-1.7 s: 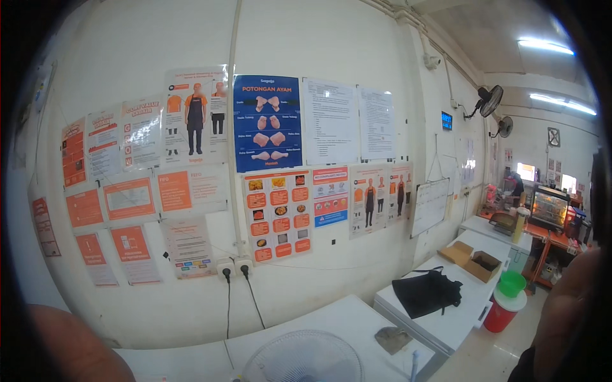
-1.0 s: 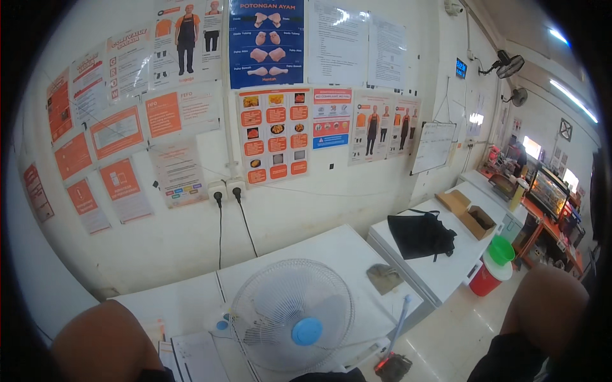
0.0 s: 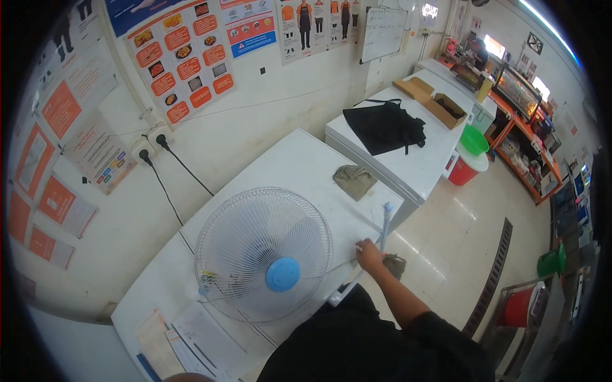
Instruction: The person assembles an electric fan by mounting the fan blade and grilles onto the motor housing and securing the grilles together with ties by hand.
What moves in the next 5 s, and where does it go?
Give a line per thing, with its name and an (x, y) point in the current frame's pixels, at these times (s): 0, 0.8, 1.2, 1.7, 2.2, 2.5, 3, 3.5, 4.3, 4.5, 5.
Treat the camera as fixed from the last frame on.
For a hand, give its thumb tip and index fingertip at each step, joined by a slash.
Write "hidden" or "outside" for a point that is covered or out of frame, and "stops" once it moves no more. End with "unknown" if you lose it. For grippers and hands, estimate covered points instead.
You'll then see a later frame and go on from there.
white cable tie: hidden (353, 233) (330, 251) (319, 253) (322, 233) (320, 225) (314, 215) (312, 215) (302, 214) stops
left hand: outside/(109, 363) (233, 310)/(243, 309) (329, 259)/(323, 246) (313, 263)/(309, 258) (318, 250)/(316, 246) (320, 229)/(321, 222) (315, 223)/(316, 216) (319, 222)/(319, 214) (310, 226)/(312, 217) stops
right hand: (357, 248)/(357, 244) (351, 222)/(351, 223) (330, 237)/(331, 239) (323, 245)/(321, 244) (324, 224)/(324, 228) (316, 216)/(316, 223) (312, 209)/(311, 223) (312, 205)/(310, 214) (300, 210)/(294, 209) (299, 209)/(293, 208) (294, 210)/(288, 209)

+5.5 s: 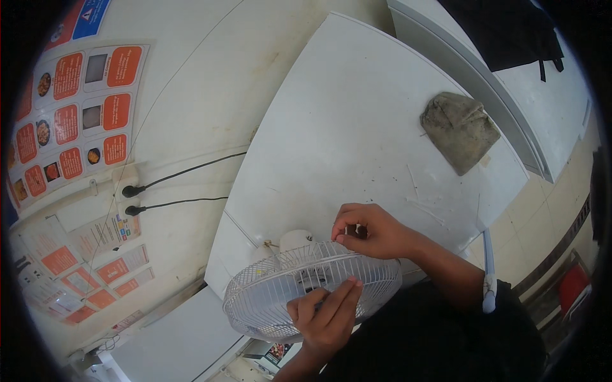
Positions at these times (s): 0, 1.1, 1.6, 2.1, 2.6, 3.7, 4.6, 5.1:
white cable tie: (344, 258) (341, 256) (342, 254) (344, 244) hidden hidden hidden hidden
left hand: (352, 294)/(355, 284) (340, 262)/(334, 261) (342, 259)/(338, 256) (344, 251)/(339, 248) (338, 254)/(327, 249) (341, 247)/(338, 236) (356, 242)/(349, 232) (362, 243)/(356, 236)
right hand: (341, 239)/(340, 237) (348, 253)/(342, 251) (351, 253)/(344, 245) (350, 242)/(352, 219) (344, 241)/(341, 232) (339, 232)/(337, 222) (338, 217)/(336, 213) (349, 228)/(346, 225)

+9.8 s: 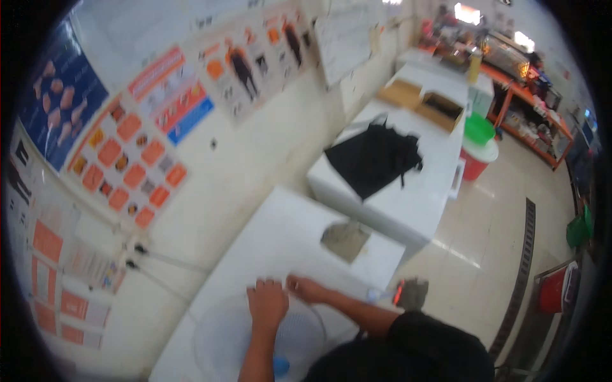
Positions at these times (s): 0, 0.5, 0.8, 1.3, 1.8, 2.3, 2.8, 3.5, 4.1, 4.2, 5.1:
white electric fan with blue hub cap: (260, 344) (258, 346) (256, 346) (256, 347) (277, 329) (271, 324) (267, 318) (270, 300) (264, 308) (260, 317) (260, 317)
white cable tie: hidden hidden hidden (352, 290) (345, 331) (350, 326) (355, 321) (357, 317) (339, 341) (333, 350) (279, 380)
left hand: (281, 289)/(277, 286) (268, 308)/(270, 303) (256, 352)/(255, 349) outside outside outside/(235, 380) (206, 357)/(194, 348) (201, 315)/(199, 306) (202, 341)/(203, 331) (211, 361)/(212, 353) outside
right hand: (288, 286)/(287, 283) (345, 300)/(346, 293) (347, 297)/(349, 296) (350, 285)/(353, 284) (343, 298)/(339, 300) (334, 300)/(326, 303) (327, 330)/(319, 328) (330, 324)/(324, 325) (337, 352)/(335, 349) (332, 359)/(331, 356) (289, 372)/(287, 371)

